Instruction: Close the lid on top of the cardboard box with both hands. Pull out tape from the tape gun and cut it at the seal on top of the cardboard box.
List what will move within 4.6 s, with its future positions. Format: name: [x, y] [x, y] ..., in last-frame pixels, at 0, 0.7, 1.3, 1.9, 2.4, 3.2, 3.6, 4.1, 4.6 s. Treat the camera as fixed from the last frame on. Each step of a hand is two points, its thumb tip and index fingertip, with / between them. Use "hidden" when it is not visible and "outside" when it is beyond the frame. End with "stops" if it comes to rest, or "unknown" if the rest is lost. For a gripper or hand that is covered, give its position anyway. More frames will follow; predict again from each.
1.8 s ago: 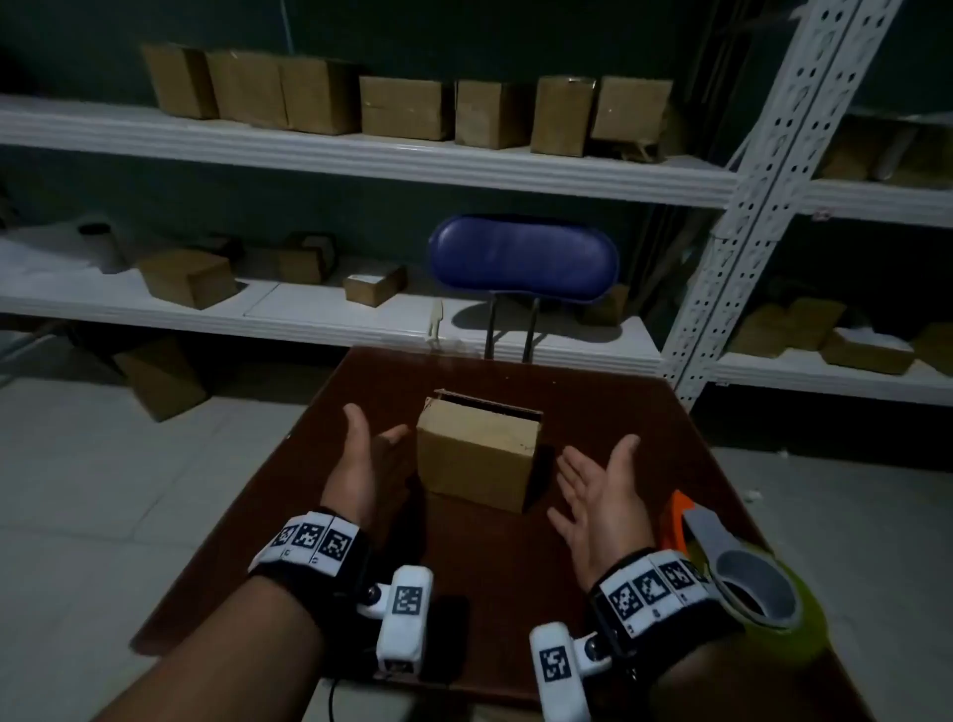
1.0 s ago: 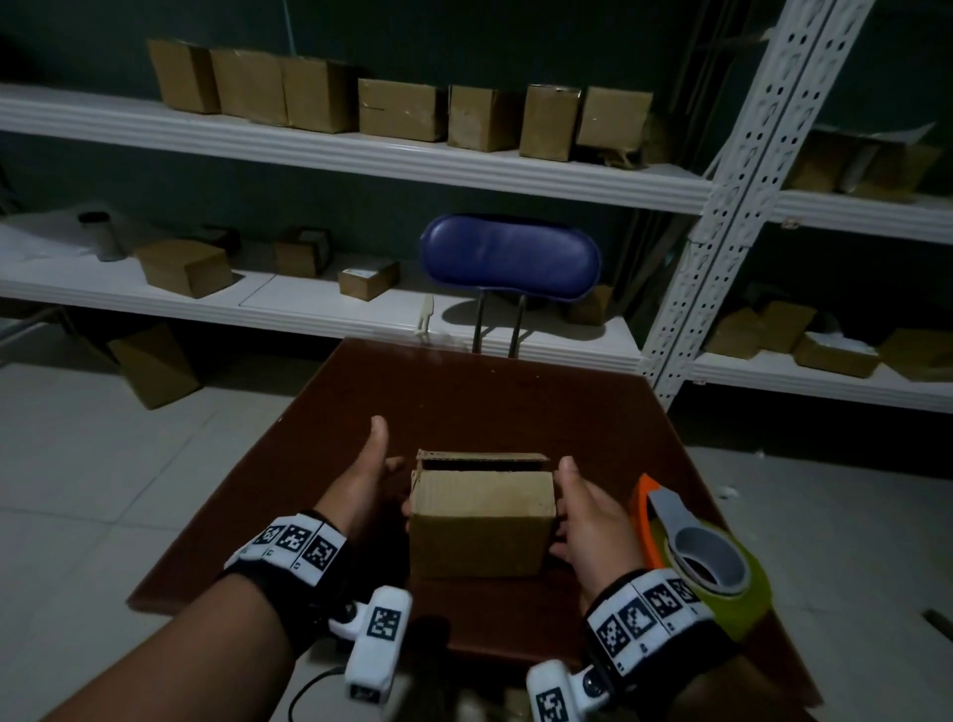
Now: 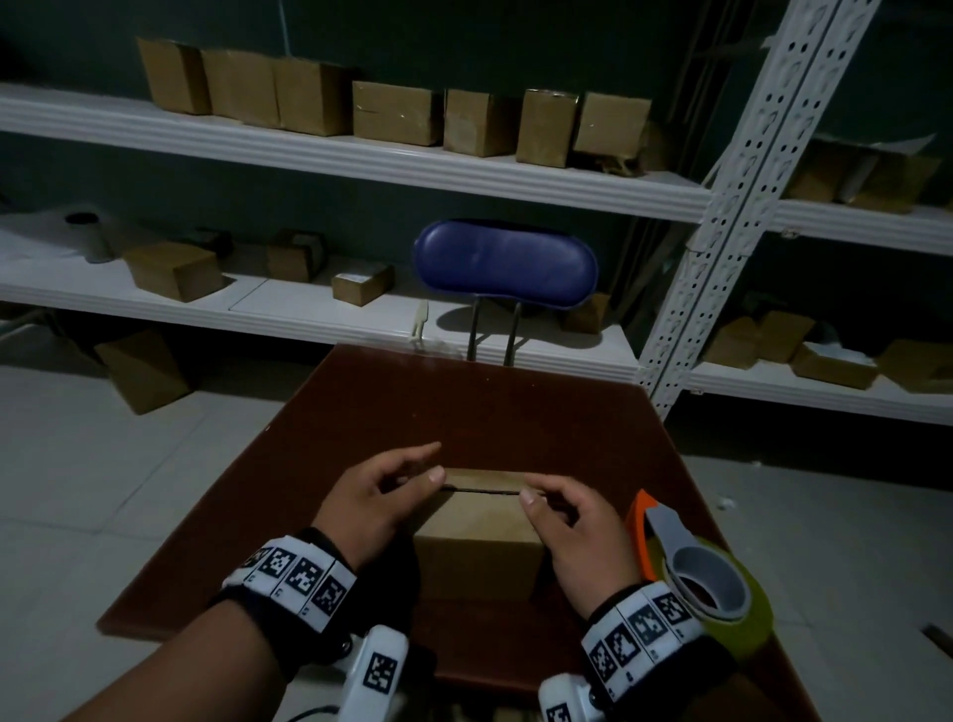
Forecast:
small cardboard box: [478, 533] [485, 533] [498, 532] [503, 533] [503, 533] [510, 530] [499, 537] stops
orange tape gun with tape roll: [700, 572] [700, 572] [698, 581] [692, 575] [700, 554] [725, 485] [641, 418] [526, 406] [456, 410]
left hand: [438, 471]/[446, 448] [451, 490]/[456, 478] [461, 487]/[466, 477] [466, 484]/[471, 476] [465, 486]/[471, 475] [473, 475]/[481, 473] [442, 373]/[486, 408] [439, 361]/[477, 428] [456, 408]/[469, 418]
right hand: [524, 487]/[519, 478] [618, 468]/[626, 454] [627, 530]/[671, 485] [626, 578]/[662, 505] [658, 541]/[665, 482] [658, 421]/[652, 437] [584, 359]/[587, 384] [543, 345]/[548, 366] [521, 348]/[529, 370]

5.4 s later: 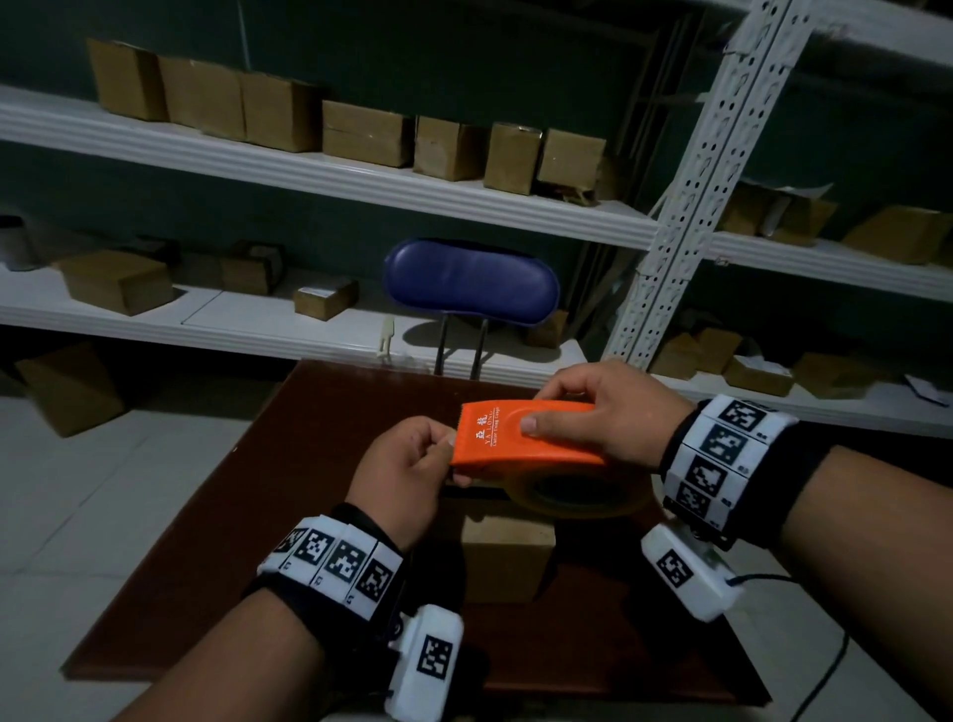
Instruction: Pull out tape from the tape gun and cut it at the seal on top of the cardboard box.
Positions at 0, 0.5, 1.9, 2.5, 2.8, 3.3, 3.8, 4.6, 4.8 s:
orange tape gun with tape roll: [546, 453] [560, 460] [580, 461] [582, 460] [592, 462] [607, 461] [610, 465] [616, 465] [599, 468]
left hand: [454, 433]/[464, 450] [455, 437]/[464, 460] [449, 438]/[455, 466] [448, 437]/[451, 475] [441, 438]/[446, 474] [426, 435]/[429, 474] [426, 438]/[426, 479] [395, 440]/[395, 482] [382, 446]/[381, 490]
right hand: [515, 422]/[528, 417] [527, 429]/[537, 418] [544, 432]/[555, 420] [545, 434]/[556, 418] [563, 433]/[566, 422] [572, 430]/[581, 417] [579, 432]/[586, 418] [583, 432]/[593, 421] [563, 434]/[572, 425]

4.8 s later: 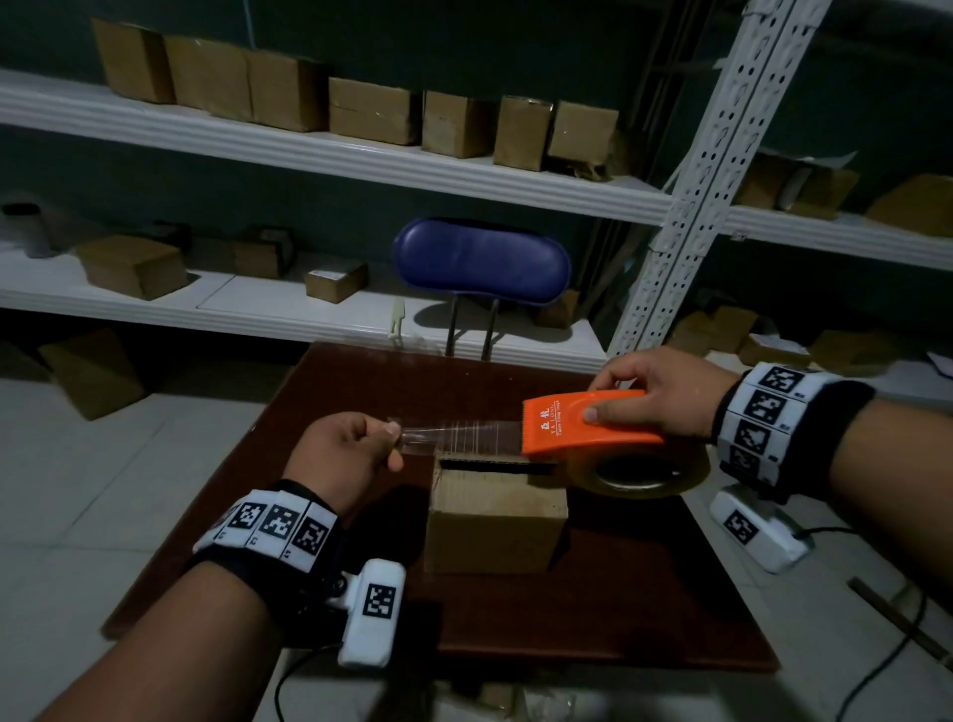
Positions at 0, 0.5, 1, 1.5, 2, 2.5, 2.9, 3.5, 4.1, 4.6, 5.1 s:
small cardboard box: [496, 517] [496, 517] [496, 517] [496, 517] [477, 500] [476, 497] [490, 498] [506, 496] [510, 495] [519, 497] [523, 499]
orange tape gun with tape roll: [612, 441] [607, 450] [594, 455] [586, 462] [580, 470] [578, 477] [564, 486] [576, 488] [603, 497] [619, 502] [633, 510]
left hand: [397, 420]/[397, 462] [391, 422]/[389, 464] [387, 436]/[388, 477] [395, 459]/[398, 491] [415, 474]/[417, 499] [409, 447]/[397, 473] [454, 420]/[444, 443] [456, 444]/[437, 436] [455, 443]/[441, 439] stops
right hand: [576, 408]/[585, 399] [572, 418]/[581, 409] [557, 429]/[568, 418] [549, 437]/[562, 430] [543, 443]/[560, 441] [543, 448]/[559, 447] [537, 455]/[552, 454] [550, 452]/[563, 457] [575, 459]/[587, 464] [594, 463]/[603, 468] [612, 473]/[618, 477]

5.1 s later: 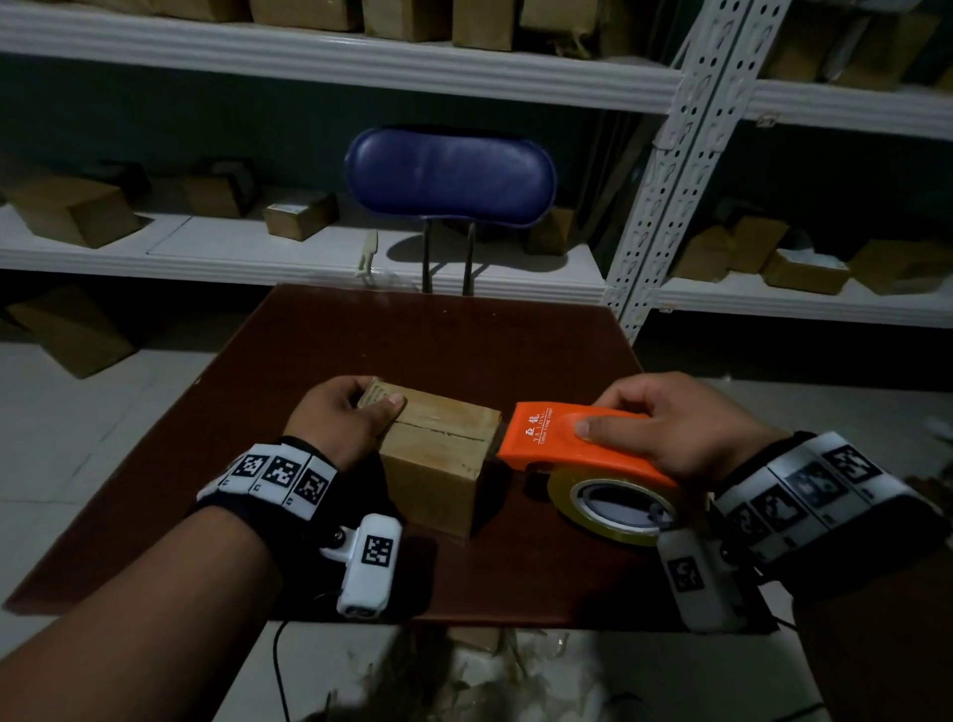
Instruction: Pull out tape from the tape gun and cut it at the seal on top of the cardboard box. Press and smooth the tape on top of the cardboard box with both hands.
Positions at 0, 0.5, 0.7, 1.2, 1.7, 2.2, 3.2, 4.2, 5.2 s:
orange tape gun with tape roll: [593, 464] [629, 473] [630, 478] [592, 481] [587, 490] [579, 434] [577, 450] stops
left hand: [401, 390]/[390, 389] [401, 390]/[389, 388] [401, 390]/[389, 387] [401, 394]/[391, 392] [402, 392]/[389, 391] [404, 392]/[391, 390] [361, 394]/[365, 393] [430, 424]/[404, 426] [405, 388]/[385, 415]
right hand: [569, 419]/[581, 424] [596, 429]/[607, 432] [592, 434]/[609, 438] [547, 441]/[583, 452] [558, 455]/[592, 460] [567, 427]/[582, 407] [440, 396]/[501, 383] [461, 396]/[490, 375] [415, 411]/[488, 367]

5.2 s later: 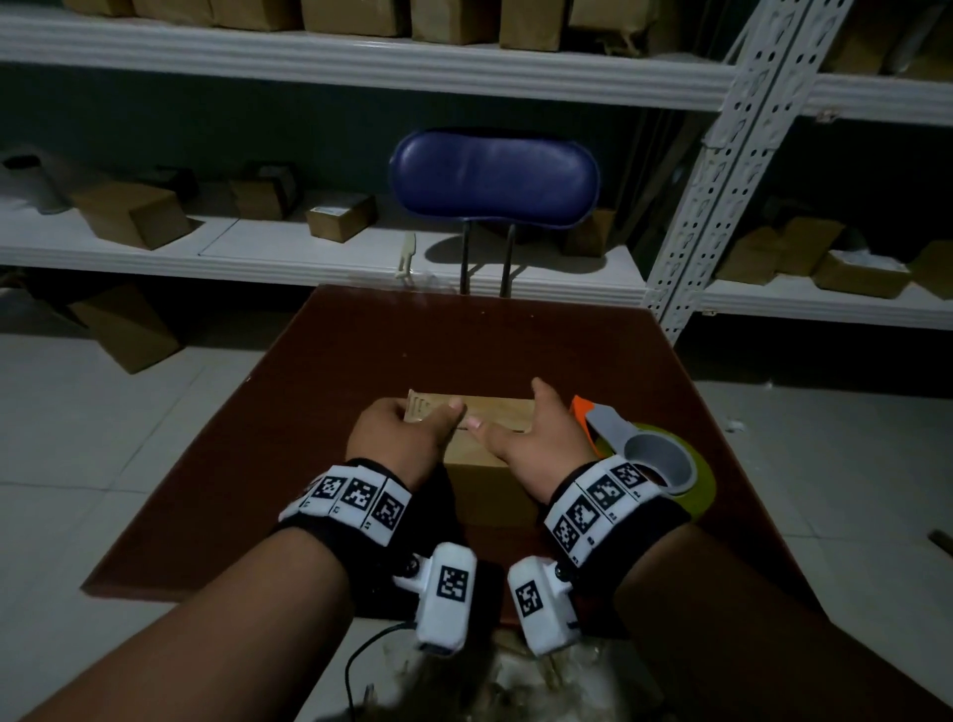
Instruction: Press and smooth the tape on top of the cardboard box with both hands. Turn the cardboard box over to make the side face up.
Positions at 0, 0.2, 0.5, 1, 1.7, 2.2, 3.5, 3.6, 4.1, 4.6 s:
small cardboard box: [479, 456] [478, 456] [480, 455] [480, 454] [482, 452] [482, 452] [451, 452] stops
orange tape gun with tape roll: [645, 456] [645, 456] [645, 456] [645, 456] [645, 456] [645, 456] [645, 456] [613, 475] [617, 450] [605, 396]
left hand: [458, 390]/[435, 417] [447, 392]/[433, 412] [421, 389]/[428, 407] [419, 382]/[429, 408] [382, 400]/[370, 386] [439, 435]/[434, 408] [428, 407]/[427, 406] [428, 407]/[429, 405] [416, 385]/[420, 406] [414, 343]/[435, 357]
right hand: [468, 413]/[536, 370] [484, 410]/[530, 372] [518, 401]/[526, 373] [481, 393]/[510, 382] [491, 394]/[505, 371] [511, 432]/[499, 378] [548, 396]/[553, 420] [577, 405]/[598, 410] [601, 460]/[623, 414] [581, 383]/[593, 361]

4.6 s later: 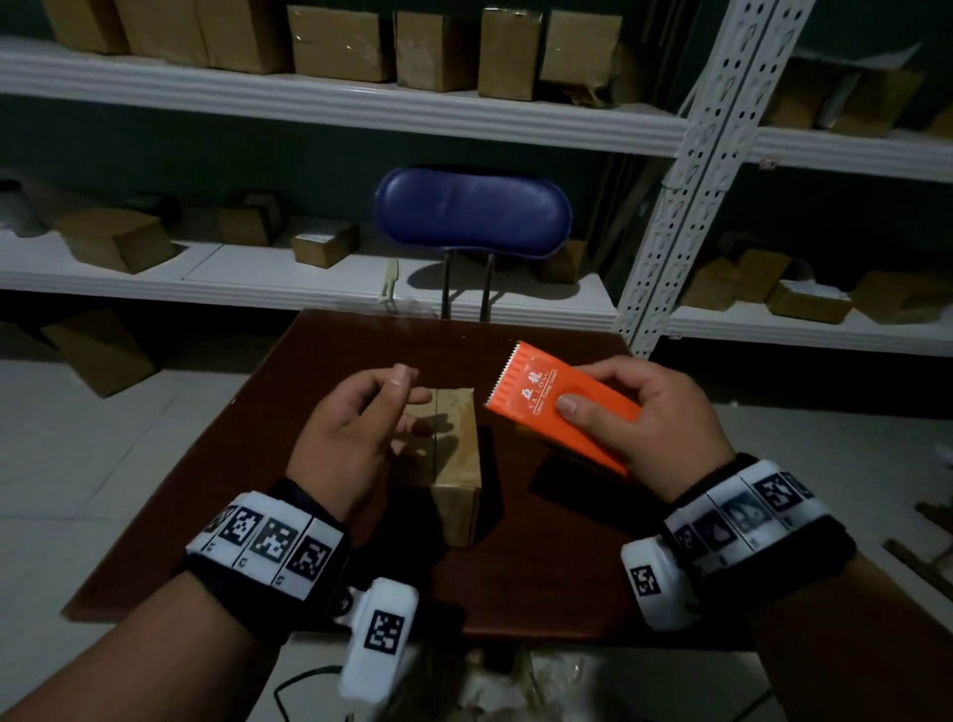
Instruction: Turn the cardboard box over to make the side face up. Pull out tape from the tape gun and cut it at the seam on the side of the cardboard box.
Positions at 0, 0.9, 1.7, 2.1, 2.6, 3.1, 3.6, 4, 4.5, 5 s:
orange tape gun with tape roll: [567, 409] [516, 455] [511, 467] [521, 469] [543, 463] [549, 475] [557, 481] [576, 495] [568, 491] [573, 483]
left hand: [402, 366]/[421, 379] [449, 411]/[456, 431] [448, 426]/[449, 447] [440, 428]/[441, 446] [415, 424]/[415, 450] [412, 452]/[407, 457] [383, 495]/[371, 481] [373, 504]/[353, 495] [373, 502]/[353, 491] [389, 473]/[351, 428]
right hand: [553, 401]/[563, 382] [533, 460]/[519, 403] [523, 472]/[513, 416] [520, 472]/[513, 417] [535, 468]/[528, 416] [545, 483]/[533, 422] [556, 486]/[544, 427] [574, 506]/[564, 444] [559, 502]/[554, 438] [563, 491]/[563, 430]

